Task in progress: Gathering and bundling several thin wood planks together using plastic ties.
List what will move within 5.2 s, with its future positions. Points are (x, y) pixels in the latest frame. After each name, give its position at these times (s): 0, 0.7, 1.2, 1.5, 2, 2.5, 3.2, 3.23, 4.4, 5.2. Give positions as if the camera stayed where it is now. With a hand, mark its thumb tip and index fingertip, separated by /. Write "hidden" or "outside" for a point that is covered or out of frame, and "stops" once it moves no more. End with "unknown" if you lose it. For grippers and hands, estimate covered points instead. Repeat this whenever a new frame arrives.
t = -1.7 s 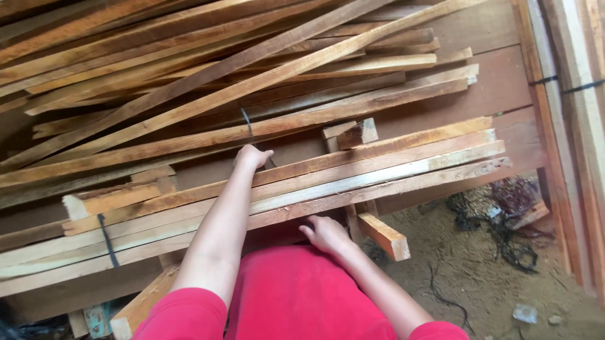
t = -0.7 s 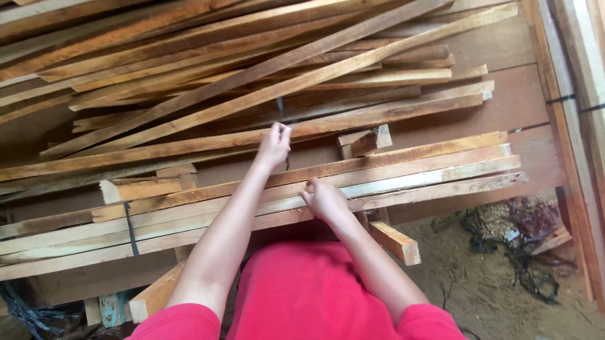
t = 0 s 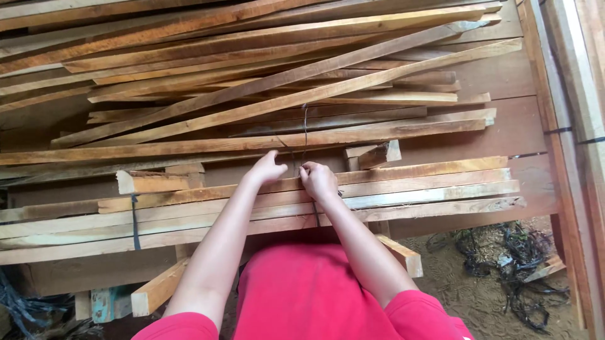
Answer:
black plastic tie: (305, 170) (300, 170) (299, 165) (317, 173) (301, 180) (301, 164) (325, 177) (326, 177) (309, 168) (308, 175)
left hand: (285, 168)/(276, 154) (298, 161)/(300, 178) (301, 133)/(303, 152) (319, 160)/(327, 176) (294, 138)/(303, 152) (297, 136)/(312, 142) (292, 145)/(299, 159) (297, 147)/(300, 158) (305, 159)/(312, 167) (291, 151)/(298, 163)
right hand: (302, 169)/(302, 168) (304, 165)/(306, 165) (314, 183)/(315, 180) (318, 149)/(320, 145) (307, 197)/(303, 196) (298, 170)/(293, 174) (325, 173)/(316, 175) (325, 174)/(315, 175) (298, 122)/(292, 126) (308, 174)/(305, 173)

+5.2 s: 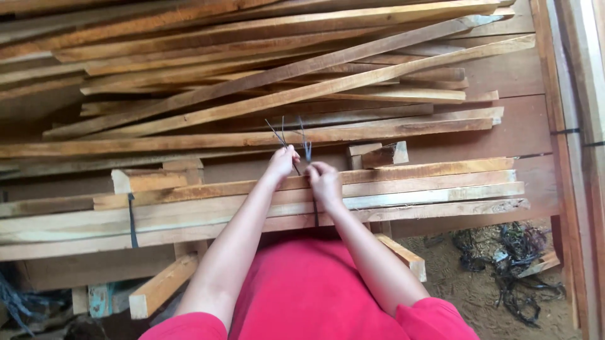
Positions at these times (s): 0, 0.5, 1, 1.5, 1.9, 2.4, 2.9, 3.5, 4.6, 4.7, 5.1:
left hand: (291, 144)/(298, 157) (305, 147)/(306, 161) (304, 146)/(297, 164) (303, 151)/(303, 161) (306, 159)/(306, 157) (306, 155)/(308, 159) (304, 159)/(303, 162) (306, 158)/(304, 162) (307, 156)/(306, 160) (306, 155)/(305, 160) (306, 144)/(309, 156)
right hand: (308, 169)/(306, 168) (302, 170)/(299, 170) (306, 159)/(301, 164) (311, 156)/(307, 159) (312, 155)/(309, 159) (312, 153)/(308, 157) (308, 165)/(308, 156) (305, 163)/(306, 167) (314, 160)/(318, 173) (317, 174)/(320, 183) (309, 200)/(311, 201)

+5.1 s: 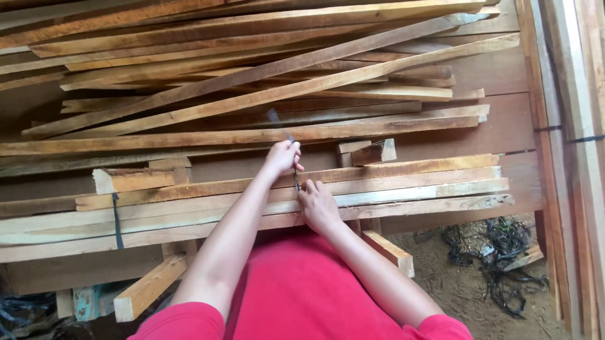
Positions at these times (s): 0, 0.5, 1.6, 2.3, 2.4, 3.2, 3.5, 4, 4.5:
left hand: (297, 144)/(300, 155) (306, 155)/(304, 156) (297, 160)/(295, 165) (295, 161)/(298, 166) (297, 156)/(299, 163) (301, 153)/(302, 158) (301, 174)/(300, 174) (299, 166)/(300, 168) (298, 164)/(301, 165)
right hand: (301, 200)/(302, 200) (297, 194)/(300, 196) (304, 168)/(304, 174) (296, 190)/(296, 194) (295, 190)/(296, 195) (298, 188)/(301, 193) stops

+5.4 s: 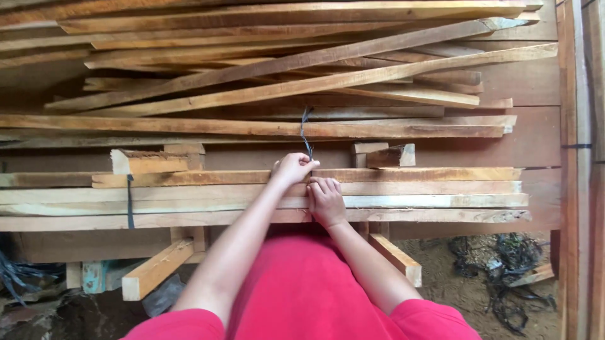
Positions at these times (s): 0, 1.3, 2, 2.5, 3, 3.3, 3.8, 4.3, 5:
left hand: (316, 164)/(313, 164) (313, 173)/(310, 168) (313, 172)/(306, 175) (312, 159)/(312, 161) (321, 131)/(320, 132) (309, 170)/(319, 161) (307, 167)/(308, 164) (312, 165)/(311, 165) (310, 163)/(312, 163)
right hand: (308, 186)/(309, 188) (308, 186)/(308, 188) (309, 187)/(311, 192) (320, 163)/(311, 168) (308, 161)/(306, 160) (312, 157)/(305, 160) (314, 160)/(311, 165) (313, 167)/(313, 161) (307, 170)/(315, 176)

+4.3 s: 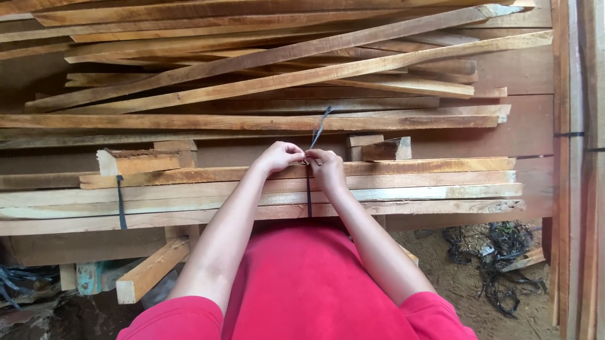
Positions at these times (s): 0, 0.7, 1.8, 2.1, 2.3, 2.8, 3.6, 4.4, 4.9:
bundle of thin wood planks: (250, 194) (250, 194) (250, 194) (250, 194) (250, 194) (250, 194) (250, 194) (220, 190) (213, 190)
left hand: (305, 158)/(305, 158) (303, 156)/(305, 156) (299, 148)/(297, 150) (306, 139)/(304, 140) (306, 138)/(300, 139) (296, 139)/(293, 137) (260, 183)/(243, 161) (248, 178)/(243, 158) (242, 170)/(237, 151)
right hand: (307, 160)/(307, 154) (301, 164)/(309, 169) (316, 172)/(319, 175) (314, 159)/(313, 159) (314, 162)/(313, 168) (313, 170)/(315, 171) (304, 180)/(315, 160) (262, 169)/(271, 165) (264, 161)/(270, 157)

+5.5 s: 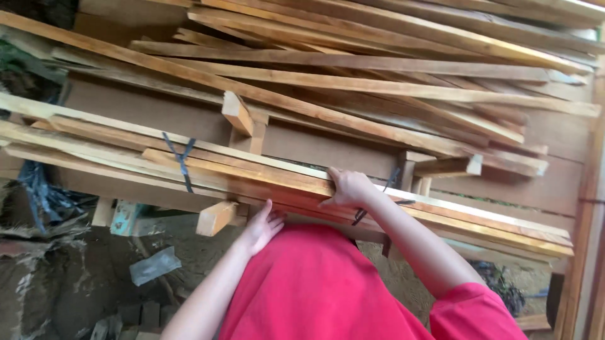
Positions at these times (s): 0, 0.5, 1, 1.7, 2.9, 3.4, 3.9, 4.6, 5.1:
bundle of thin wood planks: (284, 187) (285, 186) (287, 191) (298, 193) (304, 184) (302, 184) (296, 185) (302, 181) (300, 181)
left hand: (272, 194)/(271, 203) (290, 205)/(291, 197) (282, 202)/(286, 199) (291, 210)/(294, 208) (326, 217)/(323, 221) (316, 174)/(323, 183) (304, 177)/(312, 184) (319, 177)/(324, 182) (316, 185)/(323, 192)
right hand: (322, 206)/(331, 179) (325, 210)/(331, 182) (325, 210)/(329, 179) (339, 219)/(343, 188) (332, 189)/(344, 179) (322, 164)/(330, 177) (329, 174)/(320, 173) (326, 177)/(340, 184) (329, 201)/(337, 175)

